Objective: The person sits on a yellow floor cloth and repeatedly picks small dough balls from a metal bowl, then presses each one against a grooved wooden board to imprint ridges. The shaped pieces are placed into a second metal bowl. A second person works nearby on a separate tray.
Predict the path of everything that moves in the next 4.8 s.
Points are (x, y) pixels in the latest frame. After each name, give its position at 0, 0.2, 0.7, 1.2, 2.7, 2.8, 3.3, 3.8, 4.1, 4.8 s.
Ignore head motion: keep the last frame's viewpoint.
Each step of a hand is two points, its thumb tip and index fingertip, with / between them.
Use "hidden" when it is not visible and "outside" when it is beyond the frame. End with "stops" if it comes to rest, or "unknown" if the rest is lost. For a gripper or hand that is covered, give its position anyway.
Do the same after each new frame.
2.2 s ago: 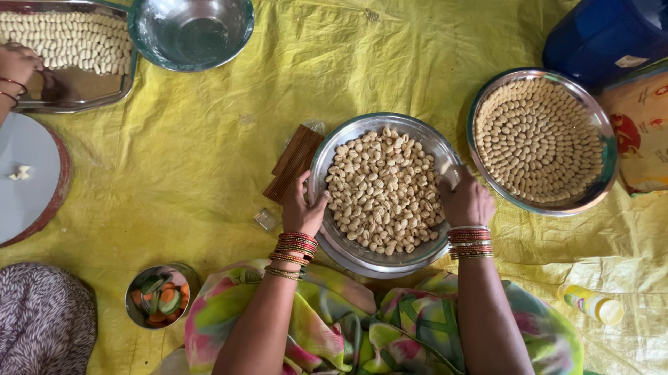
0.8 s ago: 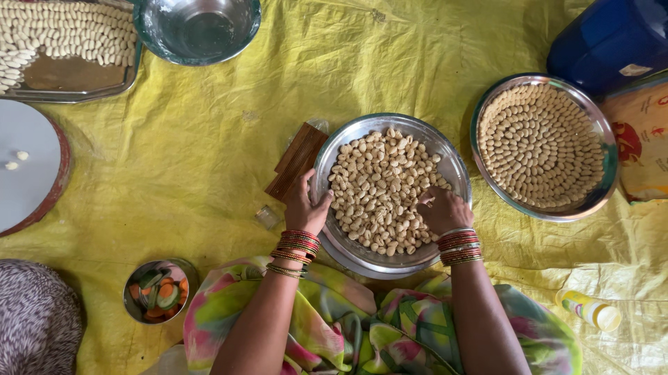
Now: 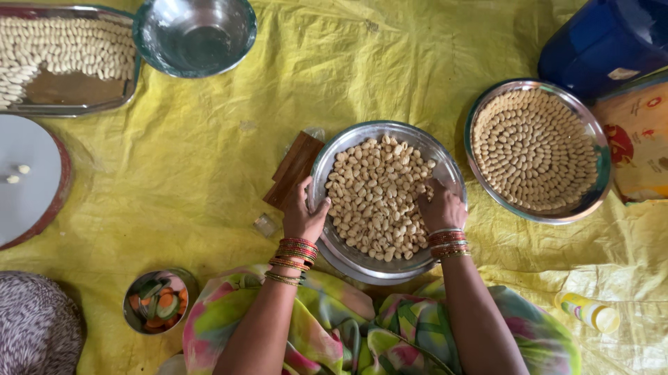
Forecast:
right hand: (421, 193)/(427, 182) (421, 195)/(431, 188) (456, 179)/(460, 171) (406, 229)/(416, 223) (419, 208)/(423, 203) (408, 222)/(412, 213) (408, 221)/(408, 212) (405, 218)/(409, 213) (433, 184)/(439, 179) (451, 201)/(455, 196)

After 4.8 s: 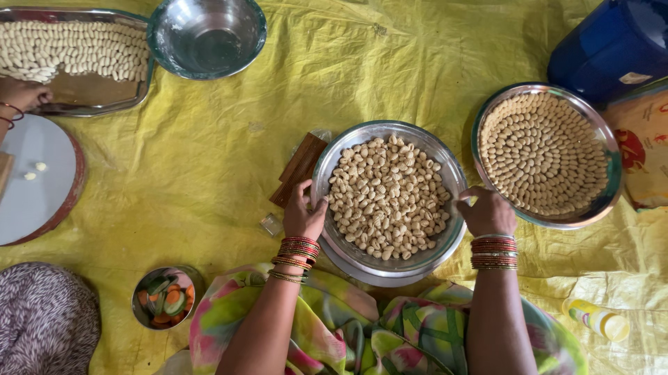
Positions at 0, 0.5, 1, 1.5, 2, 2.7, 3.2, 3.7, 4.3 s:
right hand: (456, 204)/(460, 199) (437, 215)/(441, 210) (424, 188)/(426, 181) (400, 235)/(405, 224) (443, 182)/(448, 173) (440, 223)/(444, 210) (439, 217)/(448, 213) (446, 190)/(452, 181) (439, 232)/(443, 222)

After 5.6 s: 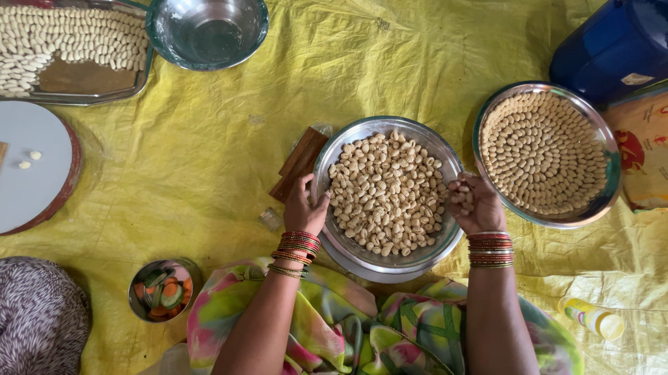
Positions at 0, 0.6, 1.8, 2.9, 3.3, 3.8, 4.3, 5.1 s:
right hand: (468, 181)/(467, 180) (510, 169)/(506, 194) (450, 197)/(454, 195) (449, 192)/(449, 182) (447, 188)/(449, 184) (450, 188)/(450, 185) (457, 176)/(455, 173) (428, 200)/(443, 200)

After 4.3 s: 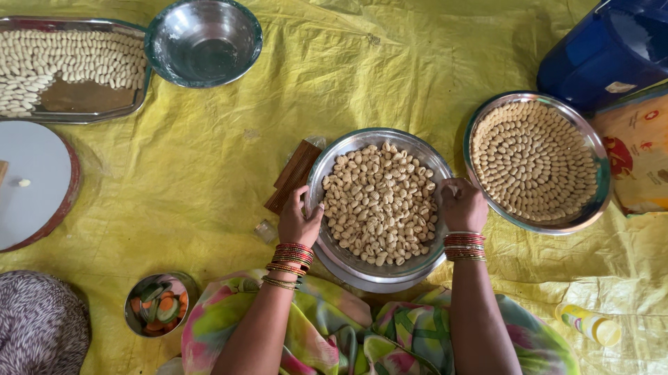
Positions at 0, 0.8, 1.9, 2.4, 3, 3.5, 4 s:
right hand: (450, 186)/(447, 183) (421, 210)/(436, 210) (419, 206)/(431, 208) (429, 200)/(437, 201) (430, 189)/(429, 189) (433, 197)/(437, 188) (425, 209)/(433, 205)

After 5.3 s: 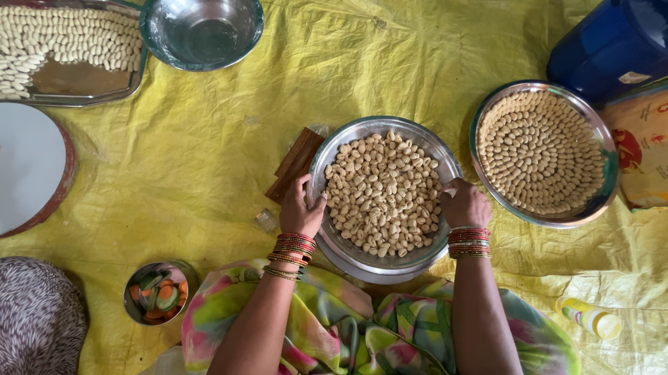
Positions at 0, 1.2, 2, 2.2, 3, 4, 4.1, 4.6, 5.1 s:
left hand: (324, 195)/(308, 176) (325, 194)/(309, 175) (326, 194)/(309, 175) (323, 191)/(304, 170) (327, 203)/(307, 191) (318, 191)/(300, 181) stops
right hand: (445, 196)/(446, 190) (391, 202)/(388, 189) (407, 190)/(411, 180) (427, 198)/(432, 196) (406, 228)/(414, 221) (376, 226)/(381, 205) (375, 225)/(379, 205) (373, 232)/(376, 219) (390, 219)/(394, 214)

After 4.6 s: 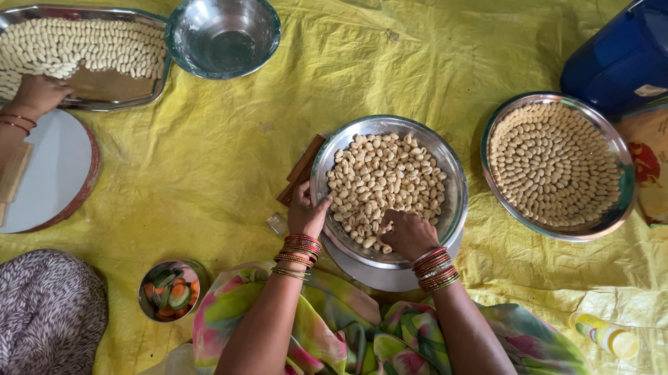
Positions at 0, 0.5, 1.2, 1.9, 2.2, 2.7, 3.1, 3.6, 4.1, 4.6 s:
right hand: (381, 238)/(385, 225) (398, 226)/(402, 221) (393, 225)/(401, 222) (434, 186)/(435, 187) (427, 213)/(430, 211) (402, 231)/(408, 225) (403, 233)/(403, 230) (429, 189)/(433, 179) (429, 208)/(431, 203) (417, 227)/(416, 221)

